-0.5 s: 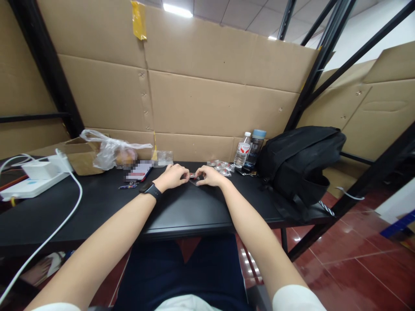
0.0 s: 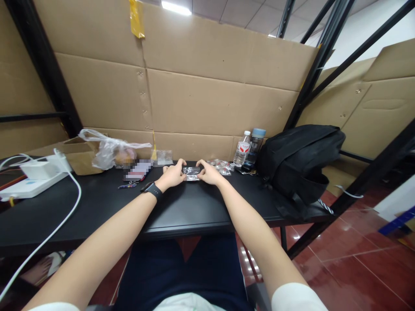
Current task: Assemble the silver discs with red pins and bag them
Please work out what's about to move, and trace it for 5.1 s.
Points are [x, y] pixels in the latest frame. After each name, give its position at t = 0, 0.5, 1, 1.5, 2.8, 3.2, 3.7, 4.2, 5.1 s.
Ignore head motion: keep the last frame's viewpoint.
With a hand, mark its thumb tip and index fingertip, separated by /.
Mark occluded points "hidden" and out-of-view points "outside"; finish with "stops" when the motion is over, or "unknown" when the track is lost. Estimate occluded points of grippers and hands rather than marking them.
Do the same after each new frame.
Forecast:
small clear plastic bag with silver disc: [191, 173] [194, 177] [192, 171] [193, 170] [213, 165] [213, 163] hidden hidden hidden
silver disc: hidden hidden hidden hidden [208, 177] [208, 176] [202, 167] [194, 165] [195, 162]
left hand: [184, 176]/[187, 167] [189, 180]/[189, 179] [187, 172]/[187, 175] [185, 170]/[187, 174] [169, 171]/[173, 172] [168, 173]/[169, 174] [184, 167]/[181, 168] [191, 167]/[189, 166] [191, 164]/[191, 165]
right hand: [199, 177]/[196, 168] [196, 183]/[194, 178] [197, 172]/[197, 174] [196, 173]/[199, 171] [217, 169]/[215, 166] [210, 182]/[205, 177] [202, 174]/[202, 164] [193, 173]/[194, 159] [194, 170]/[197, 164]

